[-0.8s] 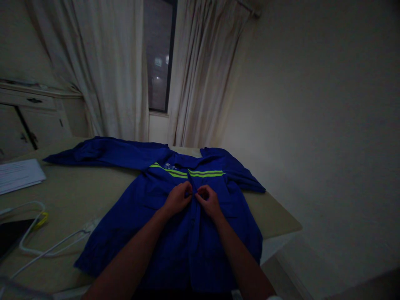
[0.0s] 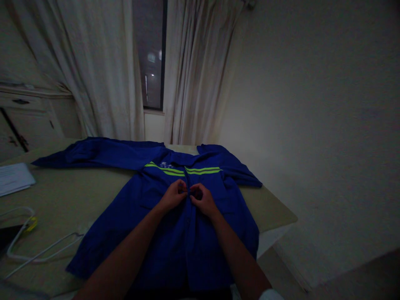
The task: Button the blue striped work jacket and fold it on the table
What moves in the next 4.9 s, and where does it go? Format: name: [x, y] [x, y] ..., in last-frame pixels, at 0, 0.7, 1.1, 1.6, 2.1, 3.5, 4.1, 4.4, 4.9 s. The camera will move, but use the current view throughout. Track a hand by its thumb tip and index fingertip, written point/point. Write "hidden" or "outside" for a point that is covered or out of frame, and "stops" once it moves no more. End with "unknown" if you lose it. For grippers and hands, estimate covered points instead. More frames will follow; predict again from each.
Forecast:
left hand: [187, 195]/[185, 189] [189, 193]/[183, 187] [187, 191]/[183, 187] [189, 189]/[183, 188] [178, 194]/[180, 187] [183, 184]/[186, 183] [183, 182]/[184, 182] [182, 183]/[183, 182] [184, 179]/[185, 182]
right hand: [191, 197]/[191, 190] [191, 196]/[189, 192] [190, 197]/[186, 195] [188, 198]/[187, 190] [184, 189]/[184, 179] [192, 182]/[193, 177] [191, 185]/[189, 179] [188, 186]/[185, 181] [184, 186]/[183, 181]

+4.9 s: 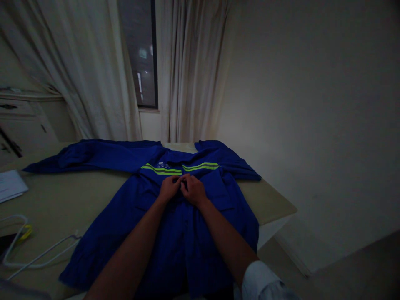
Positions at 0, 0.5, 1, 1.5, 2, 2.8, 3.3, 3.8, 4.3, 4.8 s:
blue work jacket with neon stripes: [181, 212] [181, 211] [181, 211] [181, 211] [181, 211] [180, 211] [181, 211] [181, 211] [181, 211] [179, 199]
left hand: [182, 176]/[183, 180] [180, 178]/[182, 179] [181, 178]/[182, 178] [183, 178]/[183, 179] [185, 177]/[180, 175] [184, 176]/[179, 174] [184, 176]/[178, 175] [180, 175]/[179, 173] [175, 179]/[170, 173] [177, 168]/[176, 163]
right hand: [182, 184]/[181, 179] [184, 182]/[184, 178] [187, 181]/[186, 175] [187, 181]/[187, 176] [186, 180]/[184, 178] [185, 180]/[182, 183] [186, 182]/[186, 177] [188, 179]/[189, 175] [187, 176]/[188, 173] [186, 162]/[189, 162]

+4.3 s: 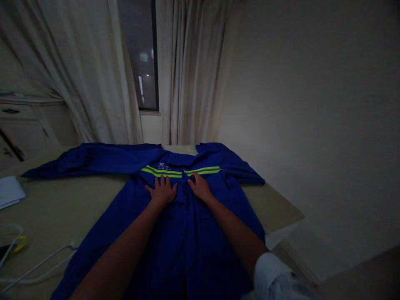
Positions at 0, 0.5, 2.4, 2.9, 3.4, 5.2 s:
blue work jacket with neon stripes: [182, 217] [180, 204] [184, 205] [180, 200] [181, 202] [181, 191]
left hand: [176, 183]/[170, 177] [178, 171]/[177, 167] [189, 200]/[187, 188] [189, 200]/[187, 188] [189, 200]/[188, 188] [157, 146]/[154, 135]
right hand: [188, 180]/[189, 177] [188, 165]/[190, 165] [260, 173]/[266, 171] unknown

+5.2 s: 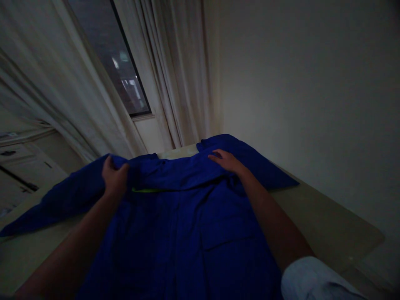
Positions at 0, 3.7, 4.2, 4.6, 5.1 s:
blue work jacket with neon stripes: [181, 221] hidden outside [244, 172] [234, 182]
left hand: [140, 165]/[134, 152] [72, 297]/[81, 267] outside/[163, 263] [228, 235]/[217, 214] [149, 184]/[150, 183]
right hand: [210, 156]/[210, 153] [304, 275]/[289, 232] [322, 180]/[309, 137] [220, 121]/[222, 116] [221, 220]/[216, 202]

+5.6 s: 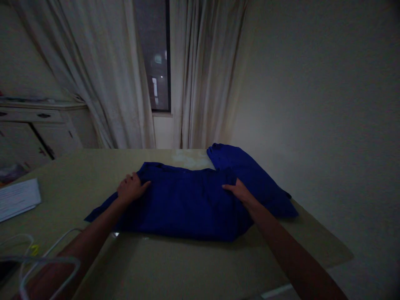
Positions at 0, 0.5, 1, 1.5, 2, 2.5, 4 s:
blue work jacket with neon stripes: [181, 203] [188, 201] [185, 281] [187, 247] [186, 248] [180, 250] [185, 232]
left hand: [151, 182]/[137, 176] [127, 196]/[127, 191] [139, 234]/[141, 227] [195, 208]/[197, 205] [182, 176]/[181, 178] unknown
right hand: [220, 183]/[221, 173] [252, 187]/[251, 170] [258, 214]/[248, 206] [202, 177]/[199, 178] unknown

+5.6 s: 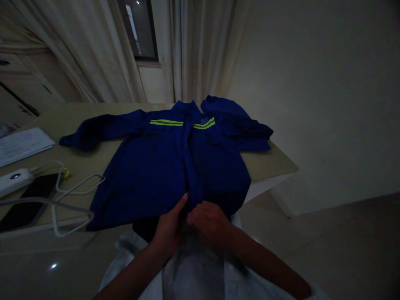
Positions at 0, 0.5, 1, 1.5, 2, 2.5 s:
left hand: [187, 201]/[188, 198] [191, 210]/[189, 199] [191, 205]/[192, 209] [186, 210]/[187, 218] [187, 213]/[187, 217] [187, 212]/[186, 221]
right hand: [191, 220]/[189, 225] [196, 212]/[194, 218] [194, 208]/[200, 209] [191, 211]/[190, 205] [189, 215]/[188, 210] [186, 219]/[189, 214]

